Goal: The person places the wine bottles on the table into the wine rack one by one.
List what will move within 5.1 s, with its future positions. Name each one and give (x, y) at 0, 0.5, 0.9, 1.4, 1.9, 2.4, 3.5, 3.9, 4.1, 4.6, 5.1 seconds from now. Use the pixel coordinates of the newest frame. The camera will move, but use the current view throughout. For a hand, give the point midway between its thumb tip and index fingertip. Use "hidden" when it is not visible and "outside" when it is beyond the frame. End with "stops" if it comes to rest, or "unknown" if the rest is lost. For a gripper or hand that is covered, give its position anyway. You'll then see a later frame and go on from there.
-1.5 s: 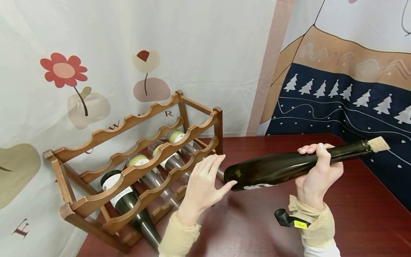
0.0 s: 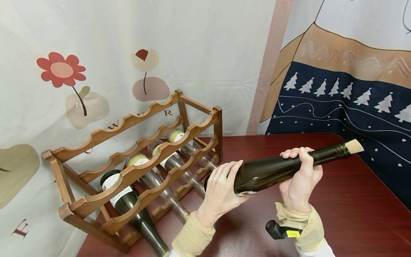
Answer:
dark green wine bottle with cork and white label: (268, 172) (266, 172) (261, 170) (248, 166) (245, 167) (244, 168) (239, 172) (239, 171) (240, 171) (243, 166) (246, 158)
left hand: (242, 179) (238, 179) (236, 179) (228, 175) (226, 174) (225, 174) (223, 173) (222, 174) (226, 174) (226, 168) (177, 150)
right hand: (297, 149) (294, 148) (286, 144) (270, 145) (278, 160) (275, 155) (268, 163) (268, 165) (269, 166) (270, 163) (272, 162)

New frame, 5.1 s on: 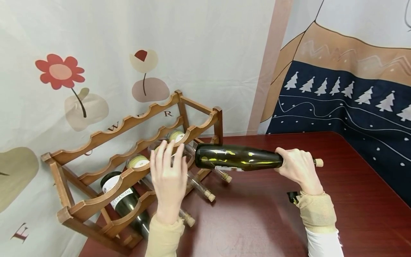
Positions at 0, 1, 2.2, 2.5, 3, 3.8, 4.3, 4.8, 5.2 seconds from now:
dark green wine bottle with cork and white label: (247, 158) (246, 152) (230, 151) (229, 151) (220, 148) (210, 143) (203, 139) (198, 136) (194, 134)
left hand: (177, 151) (161, 150) stops
right hand: (273, 162) (273, 161) (252, 168) (251, 169) (243, 169) (231, 165) (223, 162) (217, 160) (212, 157)

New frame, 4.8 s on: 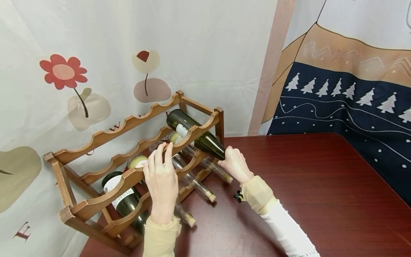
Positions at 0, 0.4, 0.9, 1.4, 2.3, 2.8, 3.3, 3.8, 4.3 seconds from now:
dark green wine bottle with cork and white label: (199, 136) (195, 134) (193, 135) stops
right hand: (219, 160) (213, 158) (209, 154) (207, 153) stops

